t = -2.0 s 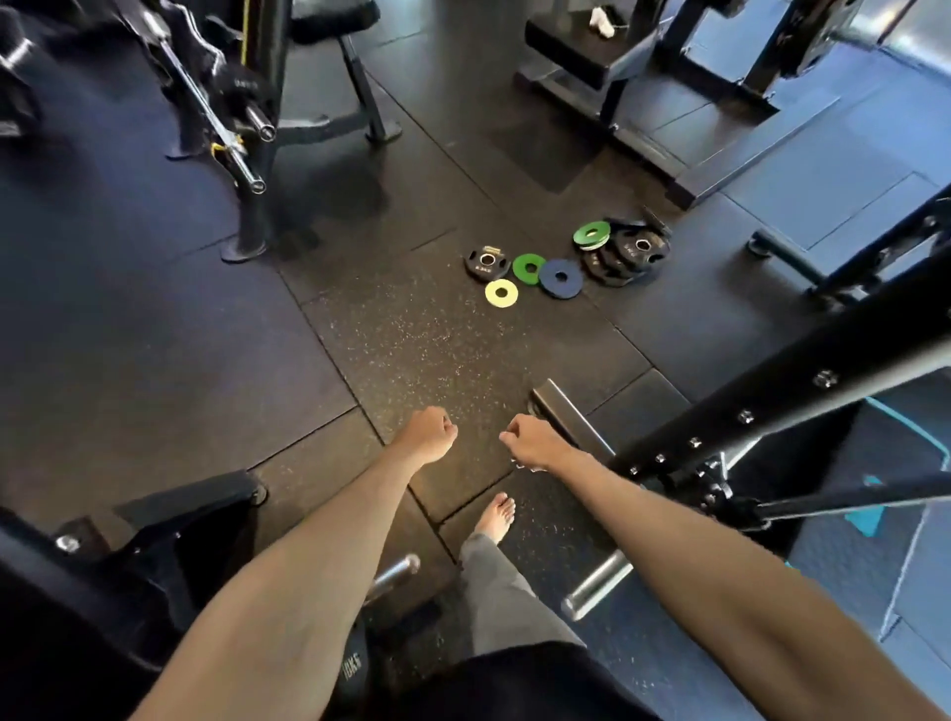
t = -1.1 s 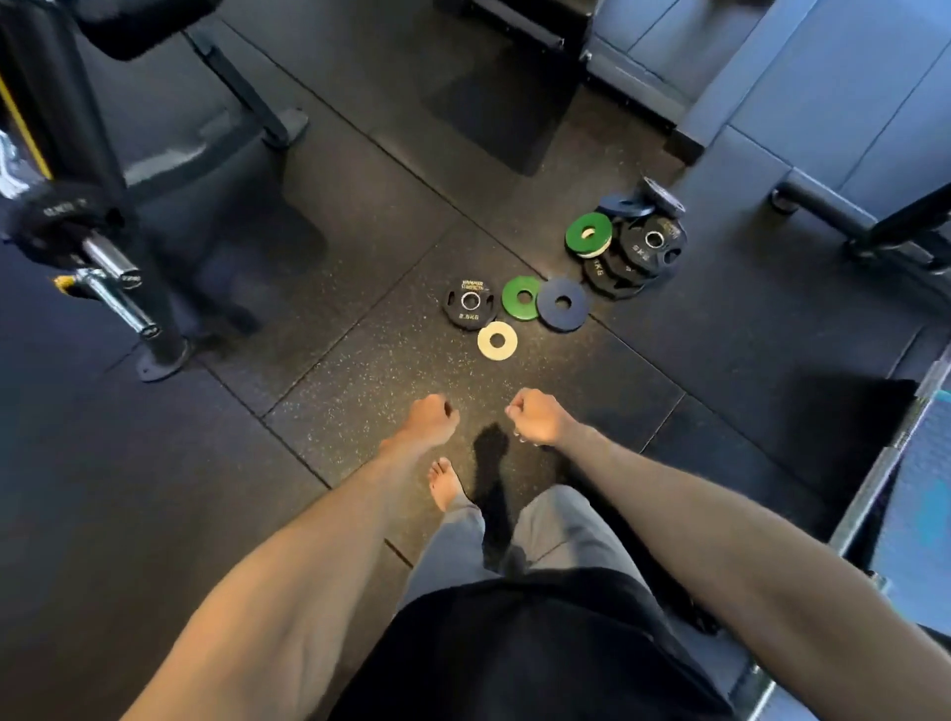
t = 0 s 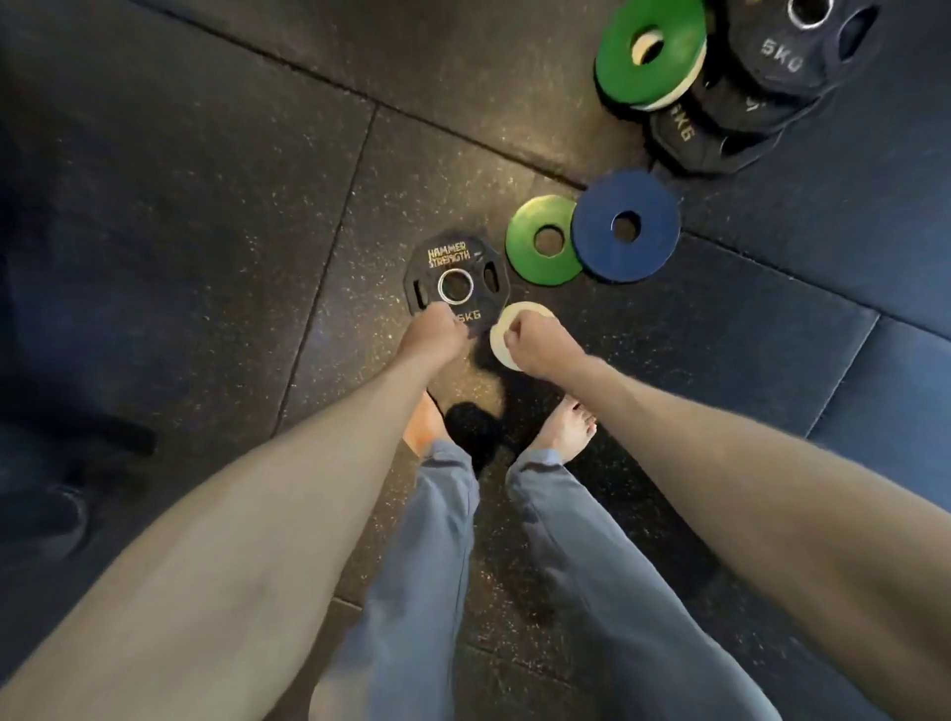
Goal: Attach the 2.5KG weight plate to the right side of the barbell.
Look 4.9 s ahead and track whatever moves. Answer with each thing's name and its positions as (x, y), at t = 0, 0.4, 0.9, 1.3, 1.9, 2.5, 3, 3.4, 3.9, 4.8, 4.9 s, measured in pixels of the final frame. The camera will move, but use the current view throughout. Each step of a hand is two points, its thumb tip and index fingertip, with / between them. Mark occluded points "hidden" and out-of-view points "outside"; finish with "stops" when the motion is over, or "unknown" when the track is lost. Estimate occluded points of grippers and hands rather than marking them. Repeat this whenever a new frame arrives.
black 2.5KG weight plate: (456, 285) (456, 287) (465, 295) (559, 298) outside hidden hidden hidden hidden outside outside
left hand: (458, 323)/(456, 330) (415, 293)/(388, 281) (422, 309)/(408, 297) (499, 274)/(478, 238) unknown
right hand: (516, 331)/(519, 332) (493, 274)/(513, 263) (513, 271)/(516, 256) (644, 306)/(669, 300) unknown

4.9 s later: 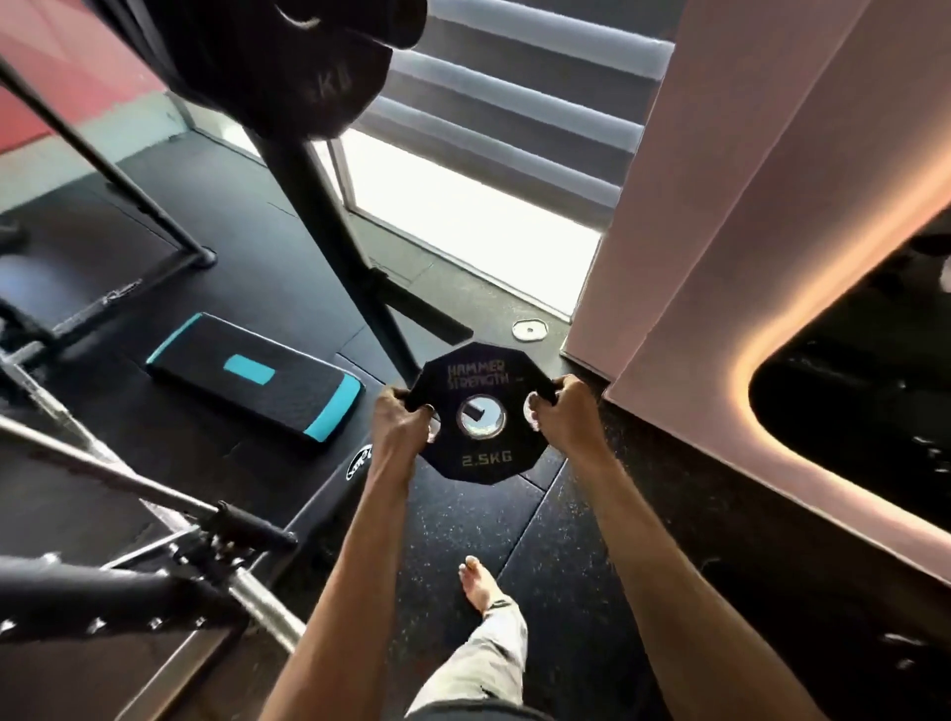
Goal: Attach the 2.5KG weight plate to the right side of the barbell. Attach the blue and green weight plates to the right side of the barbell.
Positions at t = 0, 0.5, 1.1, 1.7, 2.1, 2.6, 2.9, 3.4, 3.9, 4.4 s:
black 2.5KG weight plate: (481, 415) (474, 382) (446, 385) (369, 342) (347, 330) (373, 303) (370, 309) (370, 309) hidden hidden
left hand: (434, 403)/(417, 395) (447, 358)/(431, 354) (448, 358)/(431, 354) (388, 326)/(369, 320) (361, 311)/(341, 305) (339, 336)/(339, 335) (335, 463)/(345, 457) outside outside outside
right hand: (530, 397)/(546, 391) (521, 341)/(532, 328) (497, 319)/(494, 305) (437, 282)/(431, 266) (414, 270)/(409, 254) (374, 270)/(351, 267) (361, 392)/(349, 404) (355, 697)/(358, 697) outside outside

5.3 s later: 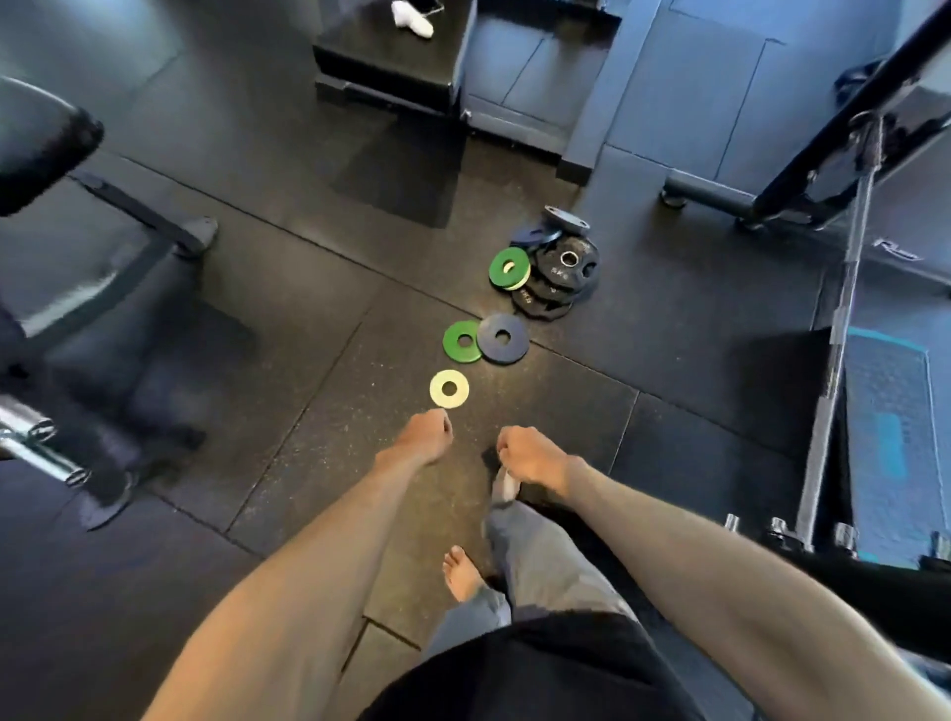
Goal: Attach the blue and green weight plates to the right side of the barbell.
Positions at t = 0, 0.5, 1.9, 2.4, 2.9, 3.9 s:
blue weight plate: (502, 337) (502, 337) (501, 335) (506, 354) (517, 333) (569, 704)
green weight plate: (464, 340) (464, 340) (464, 341) (467, 328) (472, 305) (552, 583)
left hand: (444, 428)/(447, 436) (443, 333)/(447, 338) (456, 360)/(458, 347) (472, 338)/(457, 342) (460, 297)/(461, 295) (565, 623)/(588, 607)
right hand: (509, 452)/(504, 456) (486, 357)/(484, 364) (486, 356)/(500, 345) (484, 349)/(503, 365) (511, 340)/(528, 346) outside

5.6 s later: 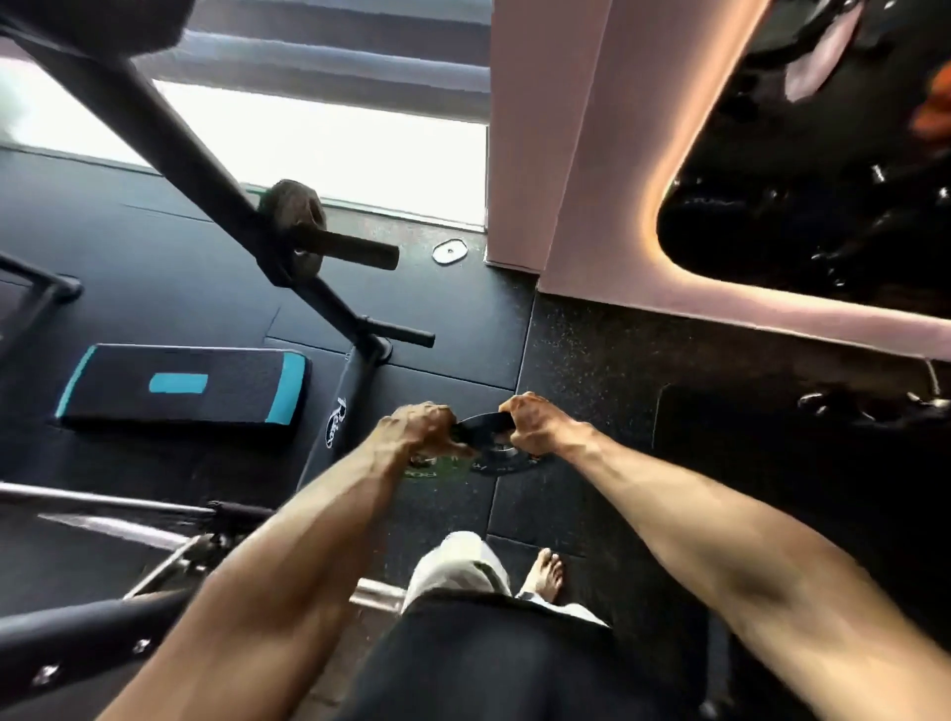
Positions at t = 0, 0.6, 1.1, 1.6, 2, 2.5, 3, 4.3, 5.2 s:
blue weight plate: hidden hidden (403, 262) (400, 246) (384, 250) (310, 242) (307, 212) stops
green weight plate: hidden hidden (382, 287) (389, 270) (386, 273) (369, 282) (391, 251) (339, 225) (320, 218)

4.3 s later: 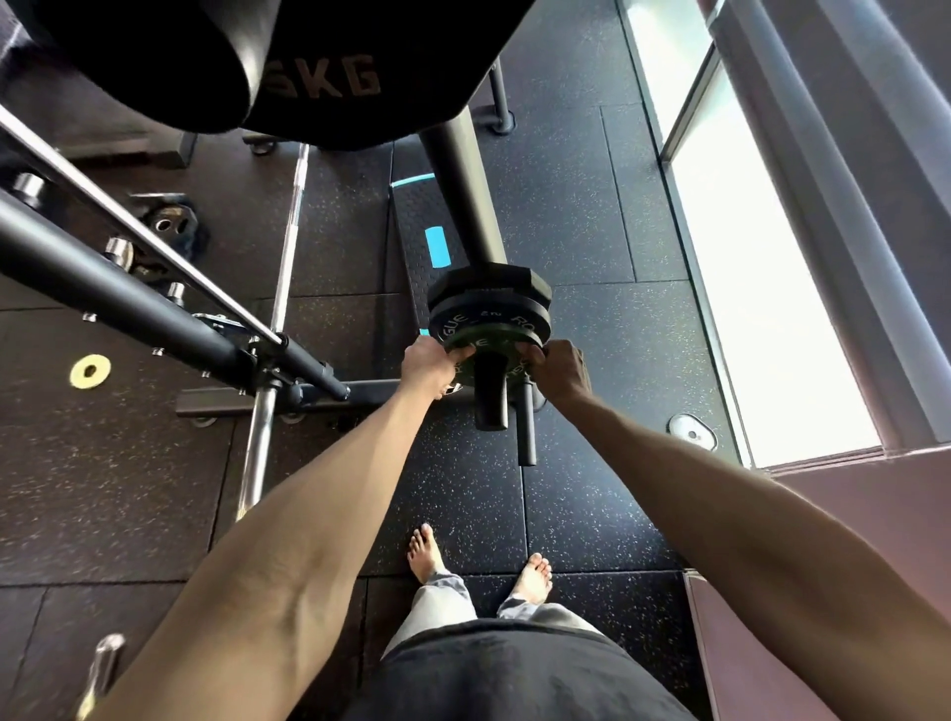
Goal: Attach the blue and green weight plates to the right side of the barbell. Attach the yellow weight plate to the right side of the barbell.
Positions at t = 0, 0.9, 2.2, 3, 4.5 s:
green weight plate: (492, 354) (485, 333) stops
left hand: (475, 346)/(447, 362) (377, 429)/(360, 451) outside outside (81, 378)/(68, 384)
right hand: (519, 343)/(534, 369) (407, 405)/(421, 408) outside/(3, 545) outside (95, 371)/(115, 360)

